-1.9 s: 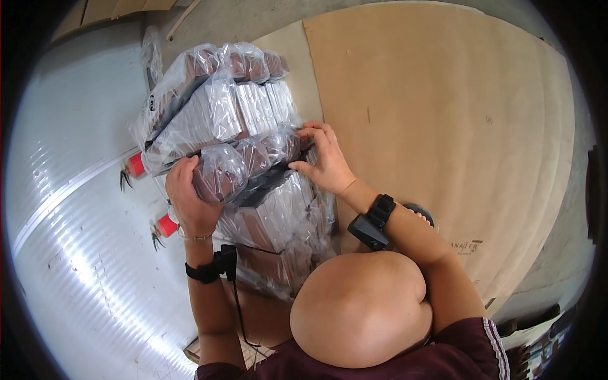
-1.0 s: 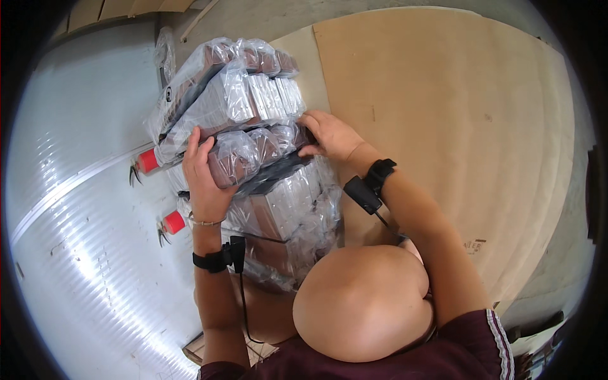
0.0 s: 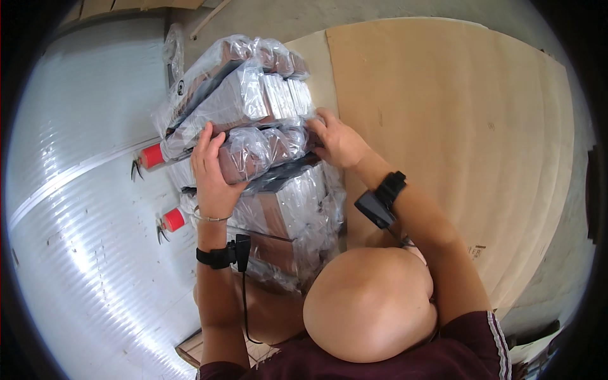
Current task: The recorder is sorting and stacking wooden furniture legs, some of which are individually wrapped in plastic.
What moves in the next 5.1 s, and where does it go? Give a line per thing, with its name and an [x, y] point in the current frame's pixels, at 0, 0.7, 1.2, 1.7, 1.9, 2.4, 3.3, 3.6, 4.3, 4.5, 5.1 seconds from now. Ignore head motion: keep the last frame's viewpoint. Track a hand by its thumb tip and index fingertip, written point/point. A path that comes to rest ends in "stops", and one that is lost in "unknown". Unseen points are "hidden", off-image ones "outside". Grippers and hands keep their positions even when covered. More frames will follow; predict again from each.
scrap of clear tape: hidden hidden hidden hidden hidden hidden [322, 149] [333, 152] [297, 211] [296, 208] hidden
left hand: [248, 171]/[223, 133] [242, 175]/[213, 132] [240, 184]/[198, 151] [242, 179]/[205, 153] [240, 179]/[206, 153] [239, 177]/[205, 152] [232, 182]/[204, 153] [235, 199]/[219, 176] [293, 218]/[279, 216] [284, 220]/[272, 223] [198, 219]/[171, 203]
right hand: [315, 150]/[311, 124] [301, 157]/[295, 126] [289, 162]/[281, 167] [293, 164]/[279, 165] [291, 163]/[285, 163] [295, 163]/[291, 161] [333, 146]/[323, 125] [345, 142]/[335, 130] [314, 207]/[303, 204] [315, 196]/[304, 189] [273, 164]/[228, 136]

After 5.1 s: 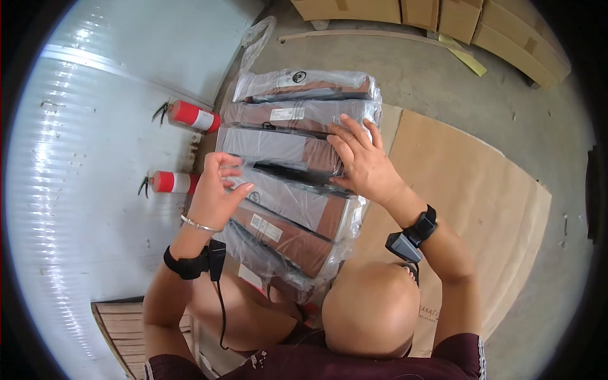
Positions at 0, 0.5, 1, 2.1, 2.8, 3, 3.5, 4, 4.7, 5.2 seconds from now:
plastic-wrapped wooden leg: [283, 152] [282, 136] [280, 128] [286, 145] [290, 156] stops
left hand: [246, 188]/[229, 158] [225, 161]/[191, 144] [218, 153]/[181, 135] [214, 154]/[167, 122] [213, 146]/[192, 151] [210, 154]/[193, 157] [208, 166]/[219, 171] [188, 205]/[201, 221] [186, 182]/[182, 181] [216, 214]/[230, 201]
right hand: [340, 180]/[332, 139] [327, 127]/[339, 117] [359, 114]/[355, 121] [372, 167]/[376, 136] [340, 200]/[360, 147] [343, 238]/[352, 183] [342, 231]/[361, 181] [364, 209]/[359, 212] [385, 220]/[386, 210] [400, 235]/[398, 203]

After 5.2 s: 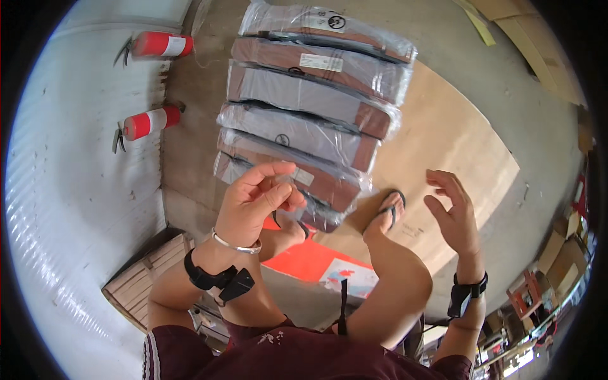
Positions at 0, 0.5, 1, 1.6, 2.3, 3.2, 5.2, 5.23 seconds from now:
scrap of clear tape: [290, 180] [315, 376] outside hidden hidden hidden hidden hidden
left hand: [283, 189]/[290, 171] [309, 374]/[308, 363] outside unknown
right hand: [428, 199]/[430, 175] outside/[315, 373] outside unknown

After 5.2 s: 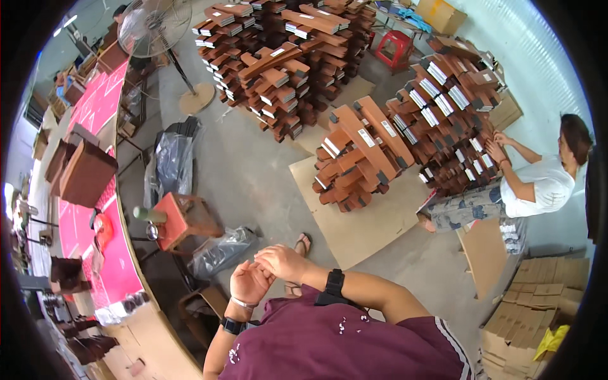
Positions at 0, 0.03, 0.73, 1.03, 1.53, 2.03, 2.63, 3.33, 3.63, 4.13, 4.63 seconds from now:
bundle of brown wooden legs: [361, 142] [361, 142] [361, 142] [361, 142] [361, 142] [361, 142] [361, 142] [361, 142] [360, 138] [361, 125] [344, 111]
left hand: [248, 261]/[266, 255] [246, 254]/[265, 250] [274, 156]/[301, 157] [291, 128]/[310, 132] [257, 92]/[279, 101] [233, 133]/[233, 135] [299, 115]/[301, 117] [332, 114]/[330, 119] [331, 112]/[330, 117] [322, 97]/[332, 116] [331, 106]/[337, 115]
right hand: [260, 264]/[258, 259] [258, 257]/[257, 254] [270, 186]/[276, 156] [288, 139]/[291, 120] [253, 105]/[261, 91] [274, 131]/[283, 122] [390, 193]/[388, 200] [384, 183]/[378, 187] [383, 182]/[375, 187] [378, 171]/[373, 176] [390, 150]/[407, 141]

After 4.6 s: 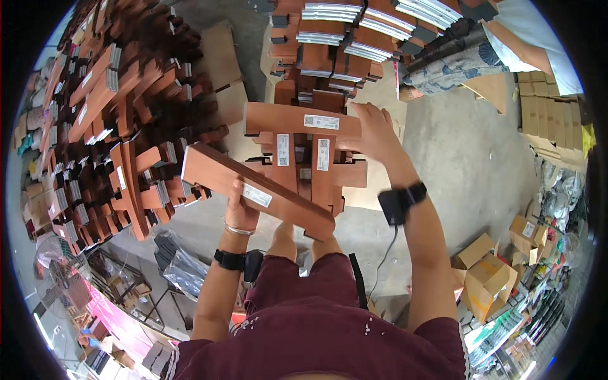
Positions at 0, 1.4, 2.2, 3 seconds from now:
bundle of brown wooden legs: [258, 193] [245, 198] [244, 220] hidden
bundle of brown wooden legs: [306, 122] [246, 209] [243, 225] hidden
bundle of brown wooden legs: [323, 161] [323, 161] [326, 153] [241, 219]
left hand: [233, 182]/[249, 171] [210, 217]/[236, 187] [205, 218]/[236, 196] [229, 201]/[256, 193]
right hand: [348, 137]/[357, 103] [295, 243]/[303, 217] [326, 147]/[337, 141] [252, 235]/[259, 207]

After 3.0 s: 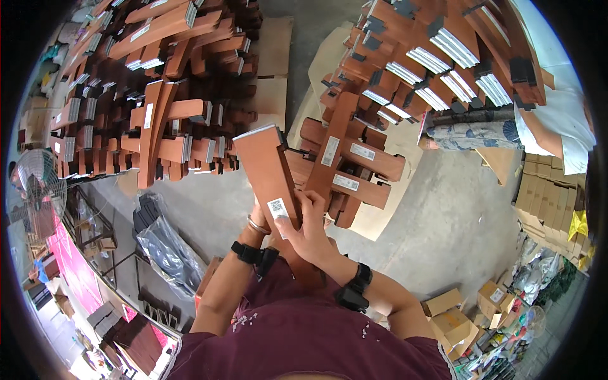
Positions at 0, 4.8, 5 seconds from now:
bundle of brown wooden legs: [275, 199] [257, 205] [309, 208]
bundle of brown wooden legs: [331, 152] [356, 211] [411, 267]
bundle of brown wooden legs: [344, 182] [377, 258] [412, 323]
left hand: [255, 181]/[285, 182] [249, 191]/[268, 196] [317, 198]/[329, 208]
right hand: [282, 218]/[297, 193] [356, 275]/[351, 247] [380, 326]/[380, 291]

